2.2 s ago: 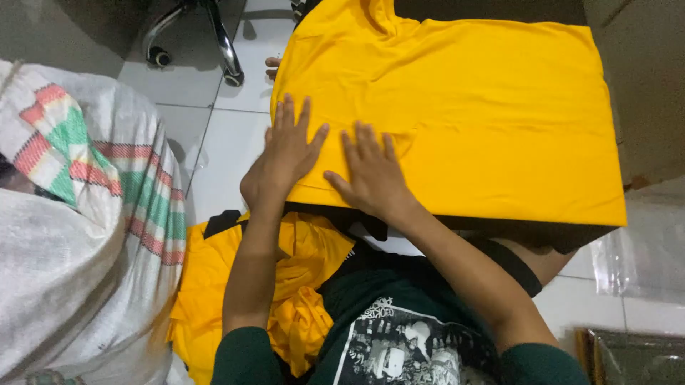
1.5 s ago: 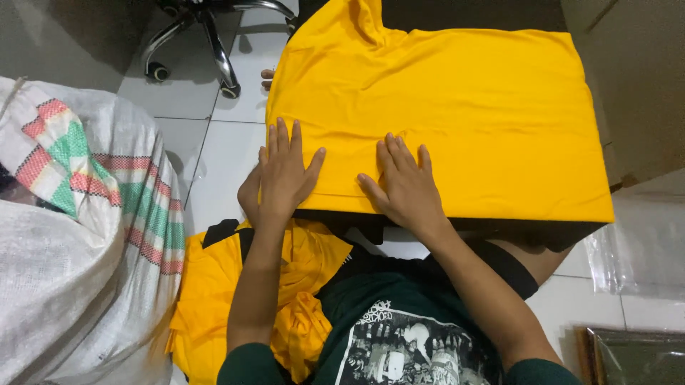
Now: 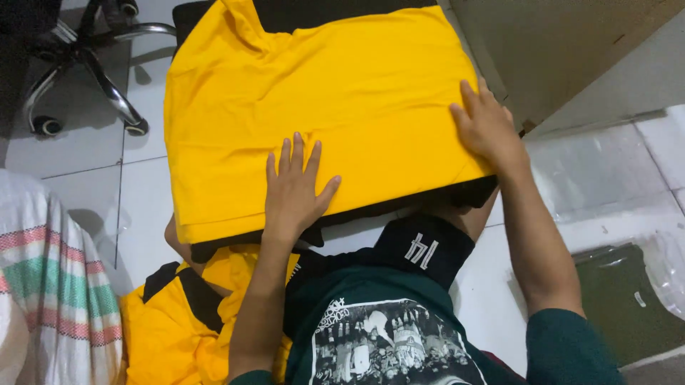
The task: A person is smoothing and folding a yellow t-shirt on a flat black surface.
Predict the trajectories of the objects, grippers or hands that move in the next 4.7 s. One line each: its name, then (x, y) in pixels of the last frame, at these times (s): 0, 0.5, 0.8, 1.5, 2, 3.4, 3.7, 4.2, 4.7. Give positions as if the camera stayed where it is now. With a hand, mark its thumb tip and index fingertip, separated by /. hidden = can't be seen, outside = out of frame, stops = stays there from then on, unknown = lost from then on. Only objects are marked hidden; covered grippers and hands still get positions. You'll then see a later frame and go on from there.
yellow t-shirt: (321, 123) (337, 113) (335, 116) (324, 122) (327, 122) (339, 121) (339, 116) (323, 125) (321, 127)
left hand: (339, 176)/(319, 144) (338, 173)/(319, 143) (338, 174)/(319, 144) (366, 207)/(377, 198) (377, 210)/(378, 200) (224, 208)/(199, 193) (168, 227)/(192, 218) (156, 242)/(125, 226) (140, 241)/(134, 237)
right hand: (449, 104)/(462, 83) (351, 182)/(352, 150) (417, 160)/(432, 125) (494, 175)/(484, 171) (513, 173)/(500, 166) (432, 106)/(452, 82) (433, 104)/(450, 84) (439, 104)/(456, 81) (440, 106)/(455, 84)

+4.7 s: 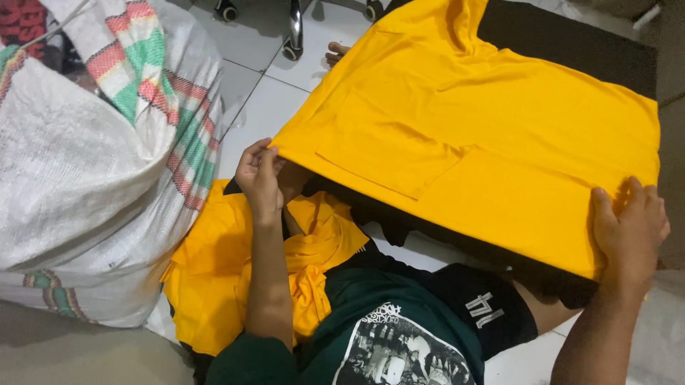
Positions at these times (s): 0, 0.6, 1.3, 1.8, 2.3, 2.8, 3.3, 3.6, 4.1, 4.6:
yellow t-shirt: (476, 144) (484, 148) (499, 148) (514, 140) (495, 141) (490, 154) (495, 137) (491, 131) (493, 120) (491, 105)
left hand: (274, 147)/(271, 141) (288, 151)/(283, 146) (322, 132)/(320, 141) (358, 131)/(349, 128) (419, 40)/(422, 22) outside/(412, 2) outside (389, 3)/(382, 5) outside (400, 6)/(385, 24)
right hand: (601, 192)/(629, 181) (571, 190)/(590, 167) (357, 172)/(360, 158) (413, 168)/(418, 146) (577, 118)/(578, 99) (463, 10)/outside (494, 2)/outside outside outside outside

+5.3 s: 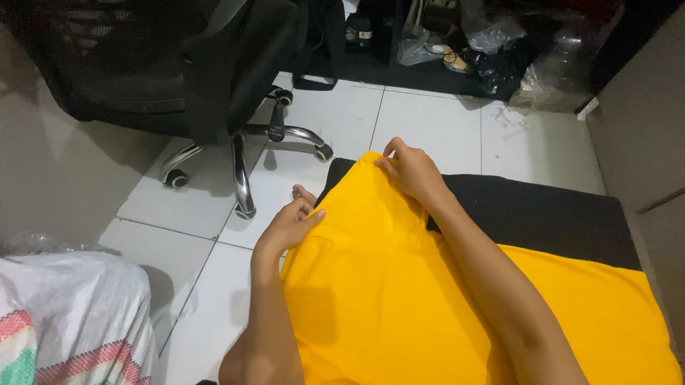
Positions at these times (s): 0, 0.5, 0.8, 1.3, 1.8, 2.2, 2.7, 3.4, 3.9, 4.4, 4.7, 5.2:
yellow t-shirt: (455, 315) (455, 316) (456, 327) (462, 320) (459, 316) (458, 318) (461, 323) (456, 352) (469, 340) (473, 350) (479, 355) outside
left hand: (322, 213)/(314, 218) (315, 203)/(309, 206) (317, 202)/(314, 208) (366, 164)/(348, 160) (353, 149)/(351, 144) (364, 155)/(360, 151) (375, 153)/(361, 155) (469, 246)/(447, 228) (461, 237)/(445, 240) (459, 242)/(435, 236) (383, 234)/(386, 204) (286, 263)/(292, 242)
right hand: (380, 166)/(387, 159) (334, 237)/(337, 200) (403, 159)/(411, 147) (429, 202)/(432, 193) (430, 189)/(437, 179) (424, 194)/(426, 187) (450, 182)/(467, 162) (585, 247)/(598, 229) (664, 274)/(658, 281) (675, 281)/outside outside outside

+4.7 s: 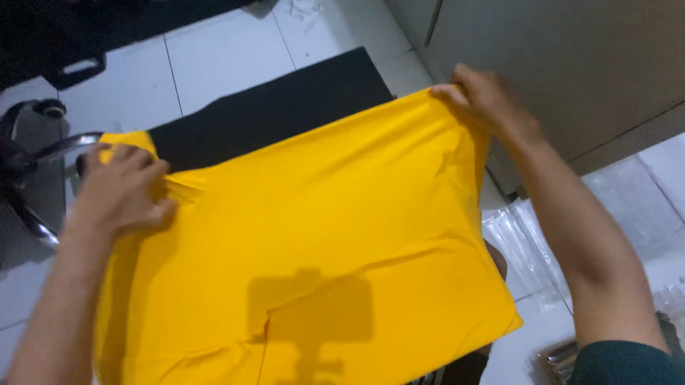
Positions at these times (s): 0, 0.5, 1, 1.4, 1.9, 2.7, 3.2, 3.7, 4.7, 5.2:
yellow t-shirt: (310, 251) (300, 292) (294, 316) (295, 323) (286, 325) (275, 347) (272, 346) (271, 347) (270, 339) (265, 341)
left hand: (173, 202)/(166, 169) (22, 306)/(22, 280) outside outside (162, 329)/(145, 301) outside/(251, 364) outside/(255, 375) (230, 378)/(216, 345) (368, 314)/(336, 256) (331, 343)/(330, 330)
right hand: (433, 93)/(451, 97) (473, 153)/(512, 142) (511, 211)/(539, 207) (529, 238)/(525, 229) (445, 214)/(441, 189) (402, 335)/(379, 299) (484, 288)/(476, 272) (499, 293)/(482, 267) (412, 257)/(423, 213) (425, 309)/(400, 282)

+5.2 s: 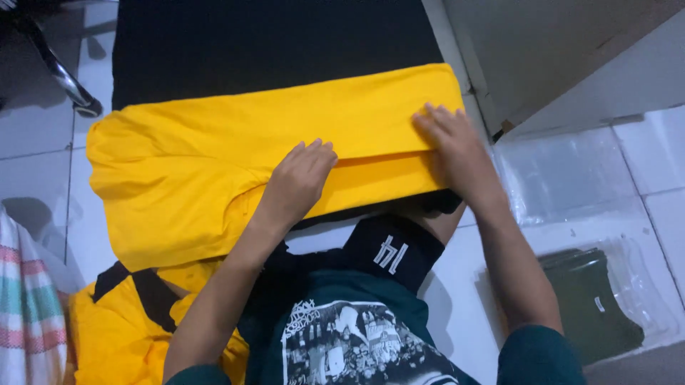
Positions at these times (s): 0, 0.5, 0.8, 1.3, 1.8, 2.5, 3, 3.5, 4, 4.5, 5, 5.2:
yellow t-shirt: (280, 152) (288, 156) (289, 156) (289, 160) (290, 164) (312, 140) (288, 165) (283, 154) (295, 149) (295, 150) (298, 150) (300, 153)
left hand: (337, 169)/(338, 159) (338, 180)/(339, 164) (303, 193)/(303, 178) (356, 110)/(355, 92) (421, 137)/(422, 86) (114, 211)/(103, 202) (164, 238)/(155, 225) (115, 137)/(106, 123) (80, 123)/(72, 117) (78, 122)/(73, 113) (58, 121)/(51, 106) (45, 110)/(61, 107)
right hand: (422, 158)/(410, 117) (484, 141)/(472, 117) (487, 140)/(475, 115) (450, 68)/(445, 61) (451, 60)/(459, 81) (300, 178)/(288, 153) (254, 232)/(245, 226) (248, 245)/(235, 239) (131, 235)/(138, 200) (127, 225)/(128, 224) (136, 228)/(147, 226) (136, 232)/(149, 228)

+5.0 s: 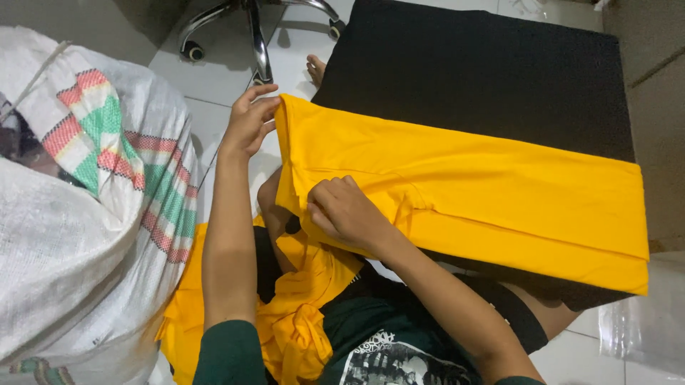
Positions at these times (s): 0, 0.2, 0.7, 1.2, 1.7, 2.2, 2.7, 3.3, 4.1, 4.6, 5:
left hand: (278, 99)/(275, 86) (277, 89)/(281, 89) (288, 101)/(279, 97) (265, 89)/(273, 84) (281, 98)/(276, 91) (289, 110)/(281, 94) (417, 198)/(410, 154) (427, 210)/(427, 203) (376, 186)/(358, 135) (451, 211)/(455, 204) (454, 211)/(454, 202)
right hand: (308, 206)/(314, 208) (306, 209)/(313, 209) (305, 213)/(314, 211) (309, 212)/(315, 210) (310, 213)/(315, 211) (381, 173)/(367, 150) (450, 157)/(452, 137) (465, 220)/(468, 199) (559, 246)/(539, 218) (535, 243)/(537, 200) (561, 237)/(563, 200)

